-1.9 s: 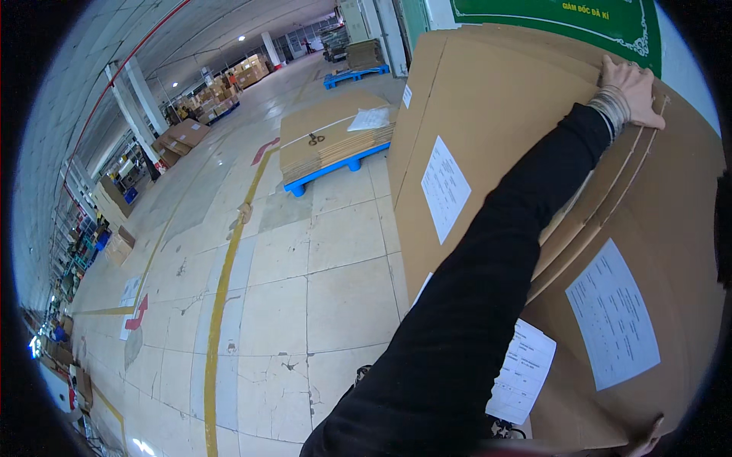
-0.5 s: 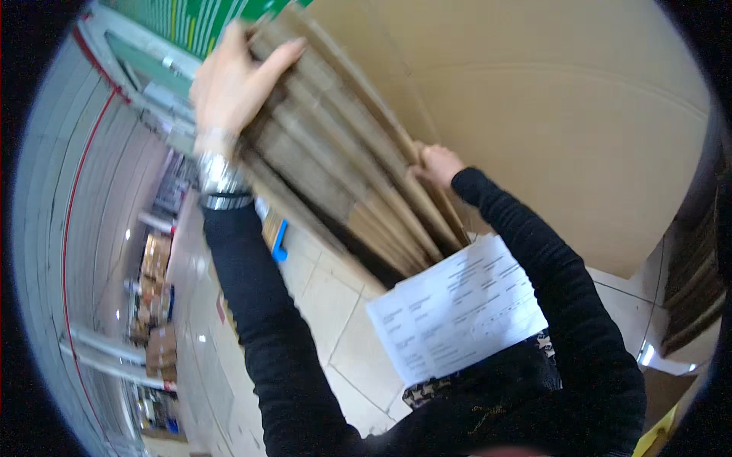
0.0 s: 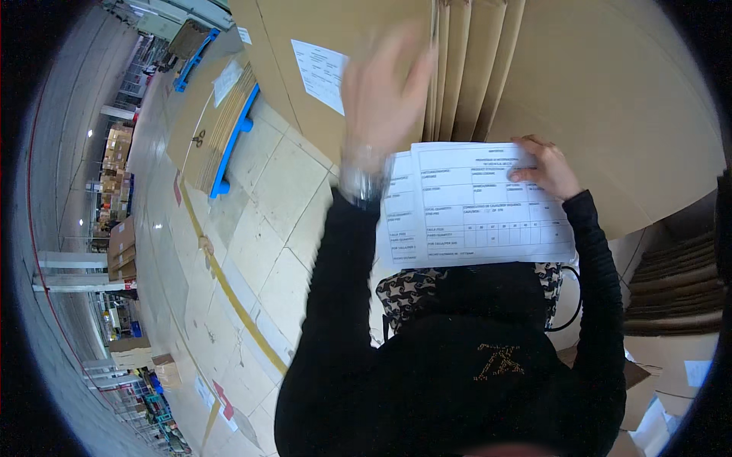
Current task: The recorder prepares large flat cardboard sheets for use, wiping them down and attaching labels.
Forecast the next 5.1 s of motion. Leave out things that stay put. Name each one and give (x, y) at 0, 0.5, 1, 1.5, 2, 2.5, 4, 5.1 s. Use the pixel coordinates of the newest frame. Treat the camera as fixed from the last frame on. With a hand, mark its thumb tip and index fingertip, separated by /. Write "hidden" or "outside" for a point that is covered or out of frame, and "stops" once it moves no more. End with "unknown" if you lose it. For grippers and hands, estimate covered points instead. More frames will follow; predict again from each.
white printed adhesive label: (489, 203) (484, 202) (478, 161) (491, 169) (490, 185) (496, 180) (508, 157) (564, 39)
left hand: (446, 65)/(421, 38) (421, 177)/(400, 161) (406, 48)/(403, 42) (575, 79)/(562, 75) (576, 99)/(566, 99) (573, 90)/(560, 90) (581, 122)/(585, 110) outside
right hand: (514, 178)/(515, 147) (512, 149)/(516, 144) (521, 120)/(517, 107) (598, 86)/(584, 88) (594, 101)/(582, 103) (590, 94)/(577, 95) (593, 125)/(584, 124) (660, 176)/(661, 171)

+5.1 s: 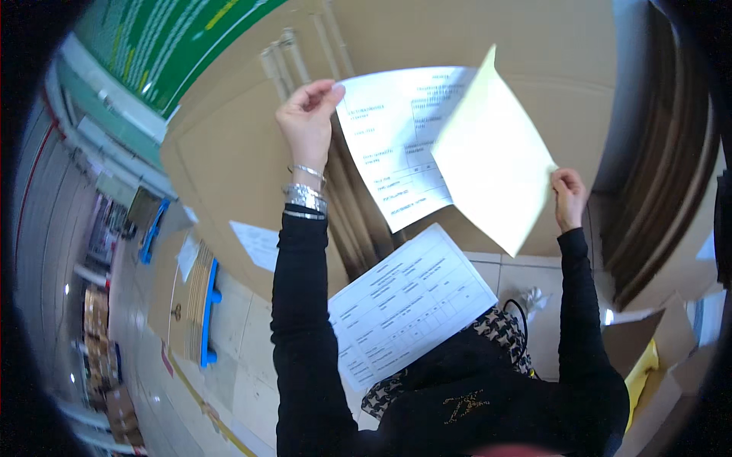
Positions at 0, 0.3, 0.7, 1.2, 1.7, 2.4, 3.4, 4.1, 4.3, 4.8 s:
stack of printed label sheets: (406, 306) (406, 306) (406, 306) (406, 306) (406, 306) (406, 306) (406, 306) (409, 323) stops
white printed adhesive label: (400, 143) (457, 163) (473, 159) (475, 147) (480, 151) (484, 145) stops
yellow label backing paper: (494, 154) (469, 225) (499, 120) (517, 190) (520, 191) (524, 194) hidden hidden hidden hidden
white wiping cloth bundle: (531, 302) (531, 302) (531, 302) (531, 302) (531, 302) (531, 302) (531, 302) (503, 268) (513, 161) (548, 131)
left hand: (335, 92)/(329, 85) (401, 118)/(395, 109) (408, 132)/(396, 119) (410, 123)/(391, 110) (419, 125)/(398, 113) (459, 176)/(470, 150) (446, 203)/(445, 174) (429, 262)/(422, 242) stops
right hand: (553, 173)/(552, 168) (536, 178)/(522, 174) (531, 147)/(534, 151) (530, 135)/(540, 141) (536, 136)/(546, 140) (540, 138)/(545, 141) (638, 304)/(639, 297) (499, 290)/(507, 274) (501, 181)/(522, 156) (548, 124)/(561, 122)

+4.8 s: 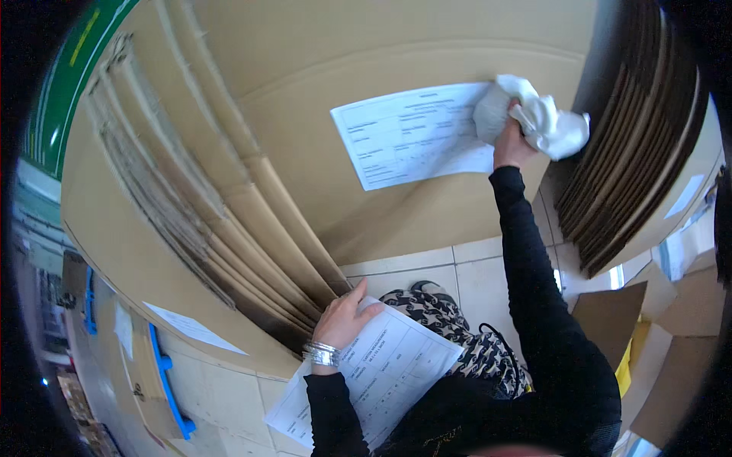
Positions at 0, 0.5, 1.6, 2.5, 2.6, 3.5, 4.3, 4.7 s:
stack of printed label sheets: (380, 371) (376, 369) (364, 384) (362, 385) (362, 380) (354, 388) (357, 378) (363, 382)
white wiping cloth bundle: (526, 117) (273, 163) (419, 104) (380, 247) (374, 253) (536, 198) (489, 159) (532, 113)
left hand: (382, 305)/(365, 279) (398, 300)/(380, 274) (383, 306)/(364, 282) (380, 303)/(360, 276) (378, 301)/(358, 275) (350, 316)/(332, 289) (350, 311)/(335, 287) (347, 318)/(333, 295)
right hand: (512, 104)/(526, 100) (318, 146)/(316, 118) (416, 113)/(422, 81) (424, 223)/(411, 213) (420, 236)/(405, 223) (534, 199)/(540, 185) (473, 166)/(493, 150) (518, 106)/(530, 101)

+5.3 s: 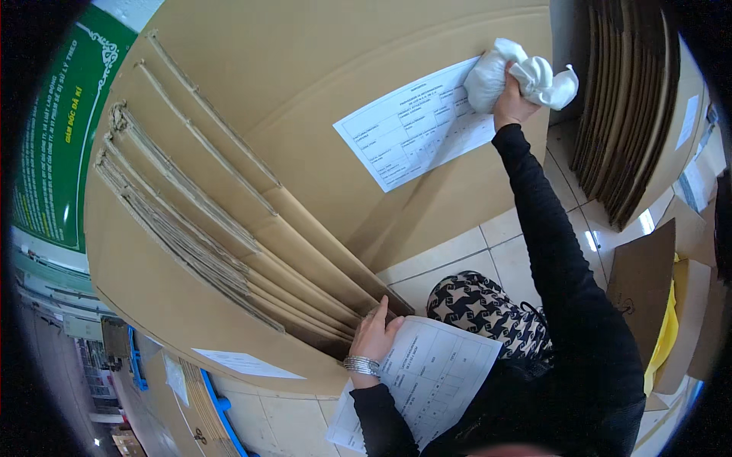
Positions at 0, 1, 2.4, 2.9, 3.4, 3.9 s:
stack of printed label sheets: (423, 377) (426, 372) (402, 360) (401, 355) (372, 330) (420, 374)
left hand: (402, 317)/(384, 296) (403, 303)/(384, 288) (390, 317)/(364, 303) (365, 418)/(353, 406) (357, 412)/(333, 400) (389, 401)/(353, 398)
right hand: (515, 70)/(524, 70) (494, 78)/(506, 68) (456, 292)/(427, 254) (445, 310)/(425, 288) (432, 293)/(412, 273) (431, 344)/(393, 328)

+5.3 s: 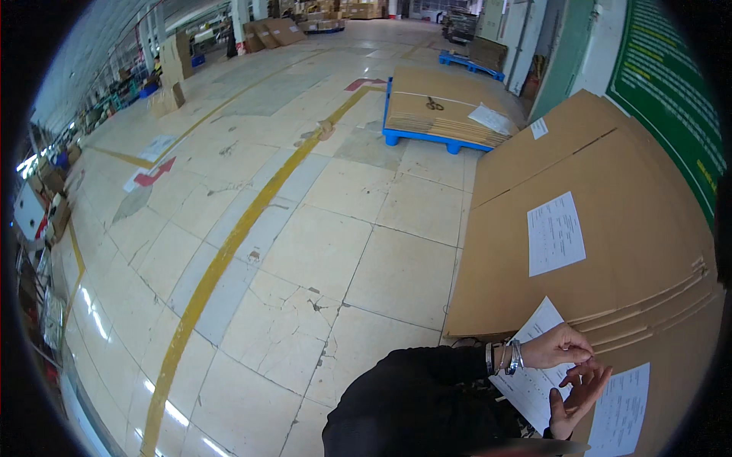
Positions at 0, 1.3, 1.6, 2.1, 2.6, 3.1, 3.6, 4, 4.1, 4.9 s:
large flat cardboard sheet: (663, 377) (663, 377) (663, 377) (663, 377) (663, 377) (647, 397) (671, 389) (679, 328) (664, 308) (667, 321)
large flat cardboard sheet: hidden hidden hidden hidden hidden hidden hidden (669, 394) (669, 394) (653, 384)
left hand: (586, 359)/(587, 361) (576, 360)/(582, 353) (589, 378)/(589, 377) (709, 289)/(717, 264) (703, 271)/(702, 248) (712, 287)/(710, 272) unknown
right hand: (554, 392)/(611, 360) (566, 387)/(568, 368) (571, 411)/(575, 395) (699, 210)/(700, 208) (707, 292)/(709, 286) unknown

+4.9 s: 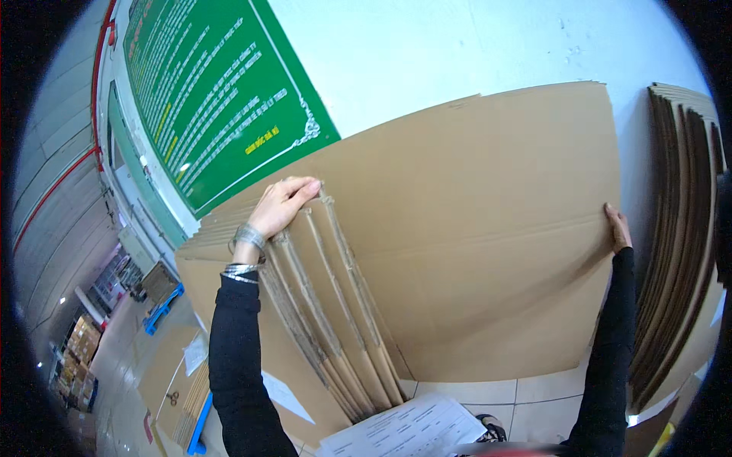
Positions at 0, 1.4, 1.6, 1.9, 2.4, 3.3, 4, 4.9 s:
stack of printed label sheets: (406, 430) (406, 430) (406, 430) (406, 430) (406, 430) (406, 430) (405, 440) (385, 452)
large flat cardboard sheet: (475, 234) (476, 256) (495, 249) (491, 249) (484, 249) (487, 324) stops
left hand: (316, 185)/(315, 185) (317, 183)/(319, 186) (320, 180)/(322, 182) (325, 169)/(325, 165) (314, 174)/(317, 170) (324, 382)/(312, 373) (361, 454)/(340, 446) (344, 441)/(338, 439)
right hand: (608, 207)/(606, 210) (479, 105)/(489, 93) (557, 84)/(565, 79) unknown

